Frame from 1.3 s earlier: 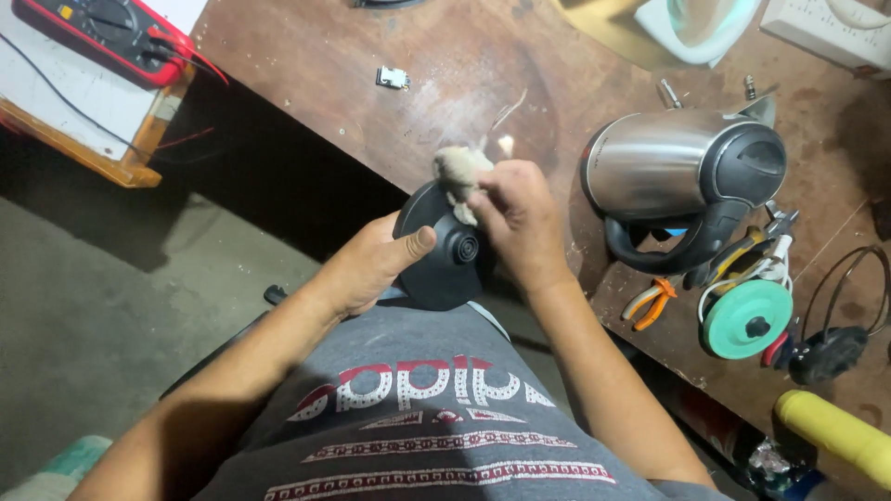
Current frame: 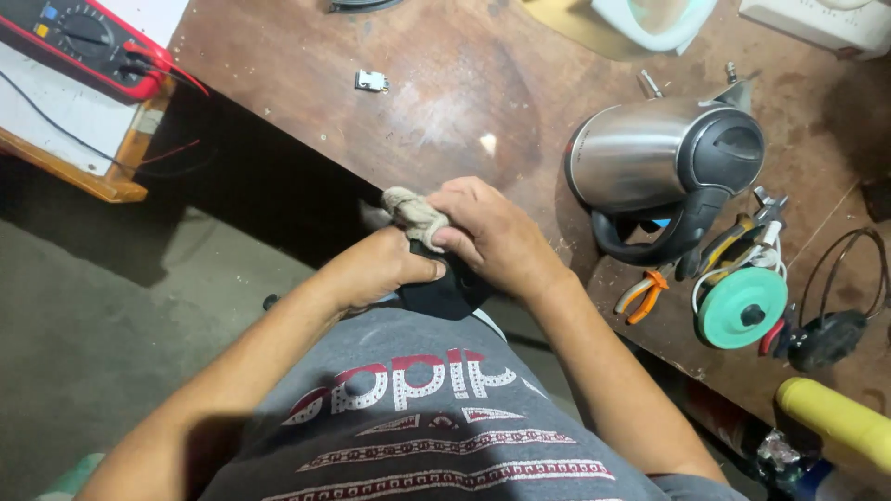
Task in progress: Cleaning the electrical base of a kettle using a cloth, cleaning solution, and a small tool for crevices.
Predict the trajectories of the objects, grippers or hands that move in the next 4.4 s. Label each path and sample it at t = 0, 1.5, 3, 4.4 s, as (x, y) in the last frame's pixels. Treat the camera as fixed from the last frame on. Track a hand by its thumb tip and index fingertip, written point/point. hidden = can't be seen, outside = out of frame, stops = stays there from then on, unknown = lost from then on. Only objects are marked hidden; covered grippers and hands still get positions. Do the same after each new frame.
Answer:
round black kettle base with cord: (445, 276) (461, 240) (432, 232) (420, 252)
beige cleaning cloth: (415, 214) (504, 185) (453, 205) (495, 222)
left hand: (440, 270)/(438, 256) (423, 239)/(380, 170) (440, 265)/(425, 222) (393, 192)/(395, 202)
right hand: (428, 232)/(421, 201) (508, 175)/(489, 171) (458, 201)/(440, 187) (491, 224)/(469, 210)

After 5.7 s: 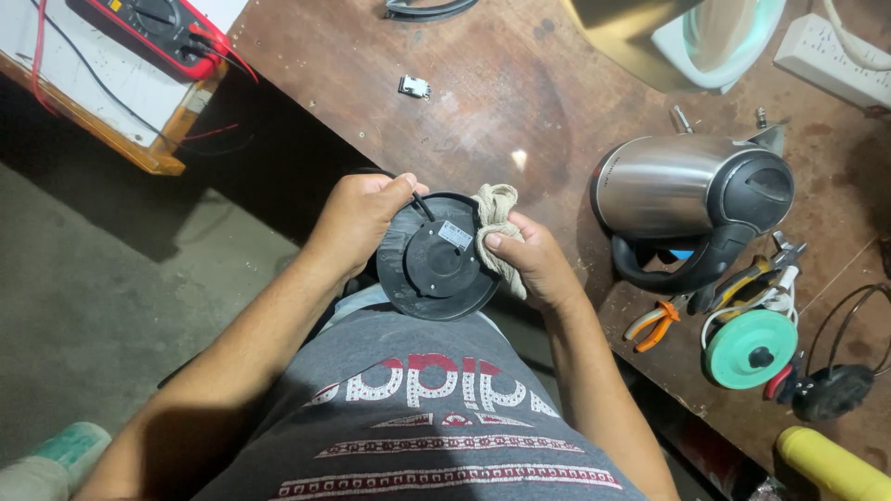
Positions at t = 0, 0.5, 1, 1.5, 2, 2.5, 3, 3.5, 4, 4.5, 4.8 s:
round black kettle base with cord: (439, 256) (441, 257) (445, 263) (445, 277) (452, 279) (453, 292) (447, 288) (427, 188) (422, 187) (458, 213) (443, 228)
beige cleaning cloth: (498, 231) (505, 229) (514, 235) (472, 216) (488, 244) (467, 243) (468, 241) (448, 268) (433, 289) (519, 249) (505, 255)
left hand: (419, 181)/(423, 212) (414, 195)/(406, 227) (449, 237)/(452, 217) (447, 249)/(444, 260) (463, 264)/(457, 268) (461, 275)/(449, 286) (454, 272)/(456, 262) (391, 157)/(384, 166) (373, 165)/(380, 175) (417, 286)/(408, 235) (393, 275)/(443, 215)
right hand: (475, 237)/(474, 218) (480, 246)/(494, 231) (489, 249)/(492, 220) (459, 246)/(481, 236) (484, 250)/(487, 256) (463, 274)/(467, 265) (463, 261)/(461, 251) (451, 240)/(418, 266) (419, 279)/(409, 281) (490, 234)/(493, 233) (485, 241)/(472, 239)

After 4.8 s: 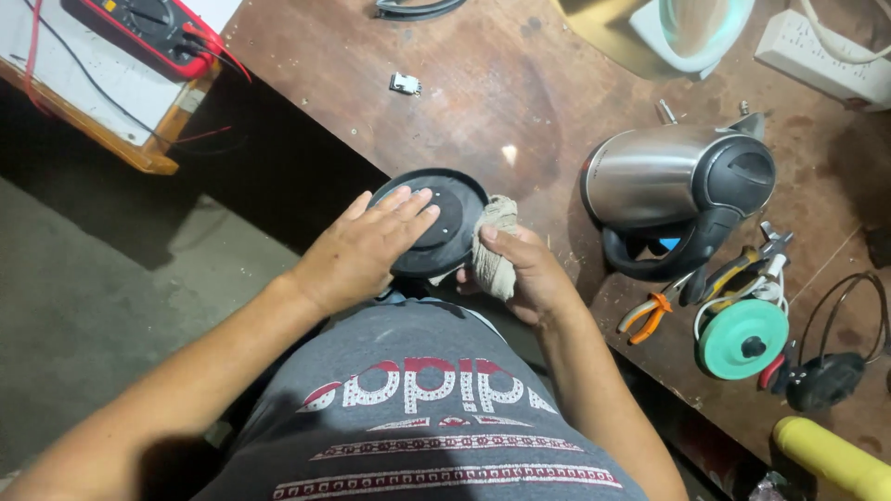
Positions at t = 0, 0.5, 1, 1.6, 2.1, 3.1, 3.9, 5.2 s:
round black kettle base with cord: (433, 223) (407, 175) (413, 169) (418, 192) (435, 222) (320, 171) (146, 20) outside
beige cleaning cloth: (494, 246) (519, 184) (401, 219) (473, 208) (460, 160) (546, 195) (546, 195) (550, 355)
left hand: (384, 270)/(433, 210) (394, 173)/(401, 172) (373, 164)/(409, 193) (380, 175)/(419, 195) (409, 212)/(434, 219) (278, 169)/(311, 170) (72, 50)/outside (316, 83)/(379, 83)
right hand: (474, 233)/(462, 233) (524, 190)/(516, 186) (400, 267)/(409, 246) (487, 219)/(486, 199) (471, 182)/(472, 170) (504, 246)/(499, 268) (494, 298)/(510, 299) (603, 391)/(581, 339)

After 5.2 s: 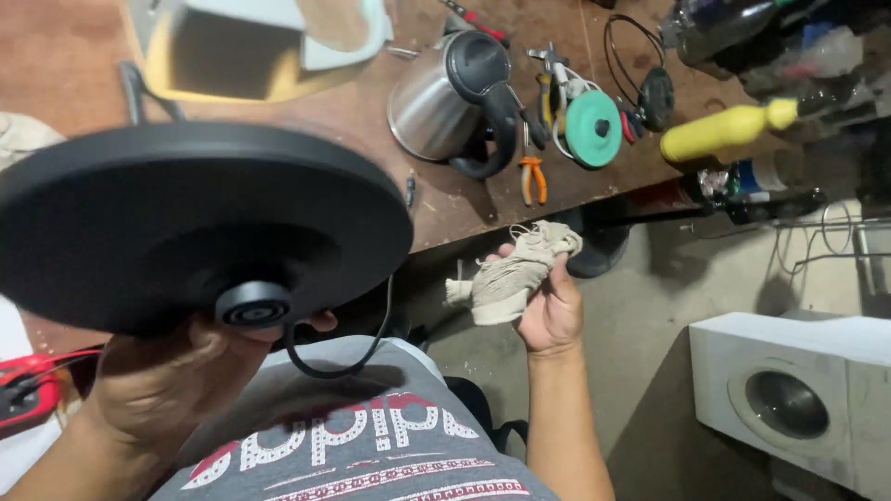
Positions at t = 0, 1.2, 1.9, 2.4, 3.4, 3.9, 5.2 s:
round black kettle base with cord: (202, 230) (890, 415) outside (883, 181) (880, 321) (871, 367) outside
beige cleaning cloth: (515, 273) (783, 474) (685, 446) (727, 442) (871, 411) (794, 442) outside
left hand: (219, 329)/(251, 285) (880, 426)/(864, 421) outside/(883, 241) (886, 184)/(857, 191) (857, 319)/(862, 318) (869, 356)/(854, 368) outside
right hand: (562, 257)/(520, 243) (744, 443)/(745, 431) (656, 416)/(660, 417) (707, 433)/(697, 418) (838, 402)/(825, 395) (779, 433)/(760, 429) outside

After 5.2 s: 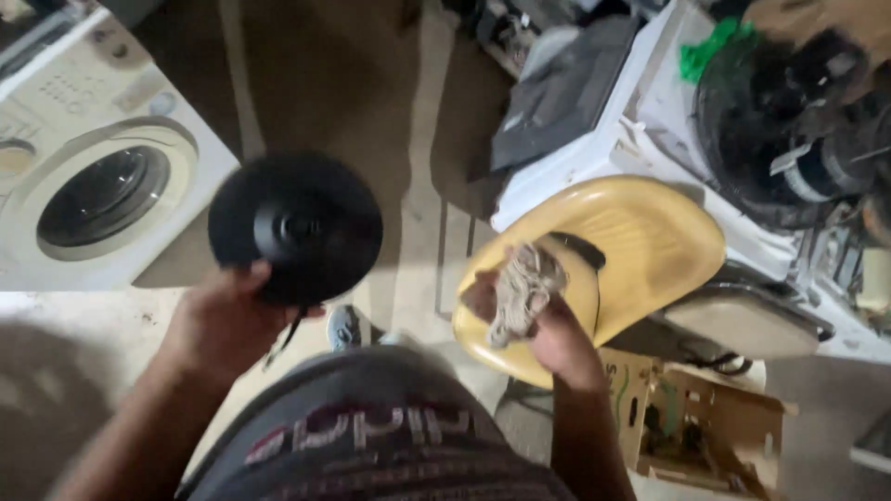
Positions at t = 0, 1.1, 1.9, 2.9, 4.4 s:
round black kettle base with cord: (295, 228) outside outside outside outside
beige cleaning cloth: (523, 289) outside outside outside outside
left hand: (263, 256)/(280, 262) outside outside outside outside
right hand: (532, 284)/(504, 252) outside/(568, 2) outside outside outside

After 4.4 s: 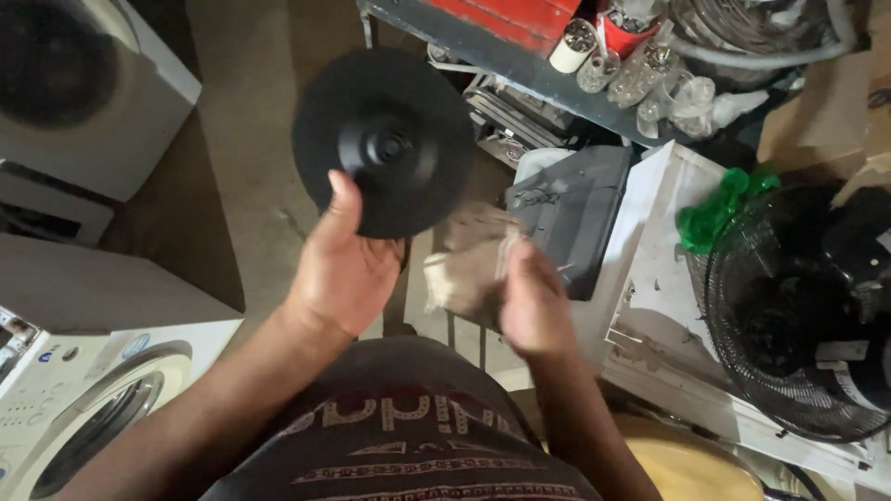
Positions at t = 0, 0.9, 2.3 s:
round black kettle base with cord: (386, 143) (466, 213) outside
beige cleaning cloth: (471, 259) (524, 203) (370, 139)
left hand: (333, 163)/(393, 144) (466, 270)/(451, 262) outside
right hand: (498, 253)/(475, 272) (517, 219)/(511, 223) (371, 121)/(364, 135)

